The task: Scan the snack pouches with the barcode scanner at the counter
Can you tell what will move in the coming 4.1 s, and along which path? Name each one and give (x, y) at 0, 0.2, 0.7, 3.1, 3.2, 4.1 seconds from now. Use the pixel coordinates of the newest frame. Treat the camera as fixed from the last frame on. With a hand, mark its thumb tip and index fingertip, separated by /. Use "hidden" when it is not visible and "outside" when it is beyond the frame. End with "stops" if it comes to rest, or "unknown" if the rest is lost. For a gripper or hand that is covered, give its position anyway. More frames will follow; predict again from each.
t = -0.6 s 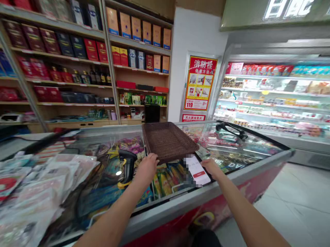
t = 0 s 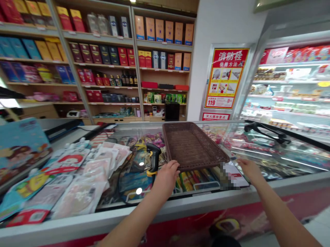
brown wicker tray: (193, 145) (177, 132) stops
black and yellow barcode scanner: (154, 157) (154, 157) (155, 159) (206, 152) (198, 150) (170, 142)
small white snack pouch: hidden hidden (87, 200) (182, 151) (176, 156) (157, 148)
left hand: (175, 173)/(179, 167) (160, 182)/(163, 172) (77, 206)/(68, 199) (175, 140)/(177, 143) (175, 137)/(175, 143) (154, 148)/(155, 147)
right hand: (237, 159)/(236, 163) (214, 160)/(211, 151) (152, 166)/(159, 163) (198, 153)/(202, 153) (191, 150)/(194, 151) (162, 147)/(166, 144)

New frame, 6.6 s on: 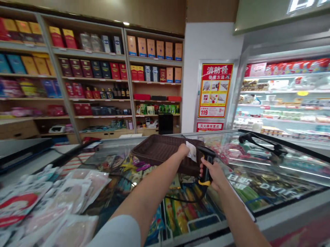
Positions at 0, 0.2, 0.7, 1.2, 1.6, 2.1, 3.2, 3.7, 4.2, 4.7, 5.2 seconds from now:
black and yellow barcode scanner: (207, 163) (204, 164) (173, 168) (132, 175) (130, 180) (131, 182) (151, 171) (196, 160) (201, 164) (169, 166) (136, 171)
small white snack pouch: (191, 151) (188, 158) (185, 159) stops
small white snack pouch: hidden hidden hidden (64, 208) (101, 166) (112, 168) (165, 156) (184, 151) (193, 159) (190, 163) (190, 163)
left hand: (193, 149)/(192, 149) (188, 150)/(187, 151) (138, 166)/(135, 165) (75, 199)/(69, 195) (98, 163)/(96, 165) (107, 166)/(108, 166) unknown
right hand: (198, 158)/(203, 162) (196, 159)/(200, 162) (165, 165)/(170, 164) (122, 175)/(131, 173) (121, 186)/(128, 179) (119, 189)/(129, 185) (142, 172)/(149, 168) (190, 157)/(193, 158) (194, 161)/(198, 160) (161, 165)/(167, 162) (124, 172)/(133, 169)

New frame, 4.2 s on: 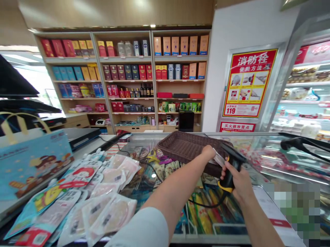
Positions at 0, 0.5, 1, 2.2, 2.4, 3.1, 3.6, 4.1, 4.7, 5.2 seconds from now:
black and yellow barcode scanner: (232, 165) (195, 162) (163, 162) (162, 169) (161, 170) (166, 168) (221, 166) (232, 171) (187, 165) (163, 168)
small white snack pouch: hidden hidden (123, 175) (140, 154) (141, 155) (147, 152) (206, 149) (215, 158) (214, 162) (214, 162)
left hand: (215, 154)/(216, 154) (161, 162)/(160, 160) (118, 184)/(119, 173) (138, 148)/(137, 149) (137, 147)/(137, 150) (144, 146)/(145, 147) (201, 141)/(200, 142) (217, 148)/(215, 146) (139, 180)/(134, 179) (118, 236)/(119, 201)
right hand: (223, 161)/(226, 161) (188, 160)/(192, 158) (154, 161)/(160, 159) (153, 172)/(160, 171) (153, 174)/(160, 172) (158, 171)/(165, 169) (213, 161)/(218, 164) (224, 164)/(229, 169) (177, 163)/(184, 161) (153, 168)/(161, 165)

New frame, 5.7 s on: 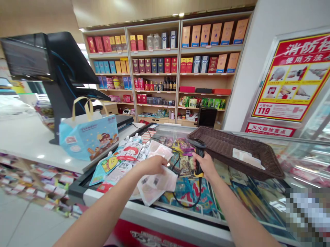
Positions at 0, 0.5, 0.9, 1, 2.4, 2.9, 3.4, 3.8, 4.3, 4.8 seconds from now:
black and yellow barcode scanner: (199, 155) (196, 156) (195, 156) (195, 157) (268, 163) (225, 153) (190, 150) (191, 155) (189, 157) (186, 158)
small white snack pouch: (166, 178) (175, 136) (175, 136) (175, 136) hidden (254, 160) stops
small white snack pouch: hidden hidden hidden hidden hidden hidden (159, 154) (159, 154) (168, 139) (167, 139)
left hand: (163, 174)/(164, 172) (170, 138)/(169, 139) stops
right hand: (191, 153)/(196, 153) (189, 156)/(193, 155) (187, 158)/(192, 157) (187, 158)/(192, 159) (258, 157)/(262, 162) (217, 150)/(220, 150) (182, 149)/(188, 149) (183, 153)/(188, 153) (181, 158)/(187, 157) (180, 160)/(184, 159)

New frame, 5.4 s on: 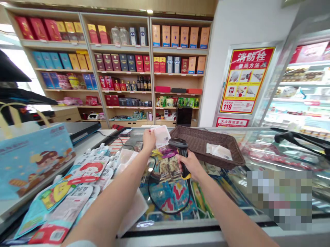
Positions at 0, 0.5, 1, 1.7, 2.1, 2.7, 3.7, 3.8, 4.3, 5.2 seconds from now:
black and yellow barcode scanner: (181, 154) (235, 155) (234, 157) (177, 158) (172, 162) (173, 160) (171, 164) (174, 161) (223, 154) (200, 156)
small white snack pouch: (161, 136) (217, 138) (218, 151) (218, 151) (218, 151) (218, 151) (218, 151) (218, 151) hidden hidden
small white snack pouch: (133, 211) hidden hidden (131, 209) (136, 207) (154, 141) (154, 141) (160, 137) (218, 138) (225, 154)
left hand: (152, 131)/(154, 132) (207, 130)/(206, 130) (210, 134)/(210, 135) (121, 213)/(118, 197) (130, 197)/(129, 192) (153, 149)/(150, 143) (157, 146)/(153, 146) (160, 145)/(157, 144) (212, 139)/(209, 136) (161, 156)/(159, 155)
right hand: (175, 156)/(179, 154) (227, 151)/(230, 154) (226, 152)/(230, 157) (168, 157)/(174, 155) (163, 161)/(169, 159) (164, 161)/(170, 160) (163, 165)/(168, 164) (167, 162)/(172, 161) (215, 151)/(219, 153) (192, 154)/(195, 153)

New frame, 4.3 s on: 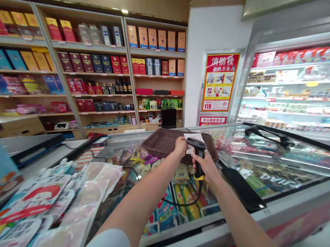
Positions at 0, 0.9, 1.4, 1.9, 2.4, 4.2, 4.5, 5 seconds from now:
black and yellow barcode scanner: (198, 155) (176, 161) (142, 168) (146, 170) (142, 171) (211, 154) (202, 155) (156, 164)
small white snack pouch: (194, 139) (201, 154) (201, 154) (201, 154) (201, 154) hidden hidden hidden
small white snack pouch: hidden hidden (86, 199) (92, 175) (114, 161) (203, 148) (194, 153) (194, 153)
left hand: (190, 141)/(187, 138) (138, 165)/(136, 165) (92, 204)/(102, 185) (101, 170)/(100, 169) (116, 158)/(117, 155) (198, 147)/(199, 147) (188, 146)/(186, 146) (120, 165)/(116, 167)
right hand: (190, 154)/(195, 155) (166, 160)/(172, 158) (132, 169)/(140, 167) (135, 171)/(143, 168) (134, 177)/(141, 172) (202, 153)/(207, 154) (192, 155)/(198, 155) (147, 165)/(153, 162)

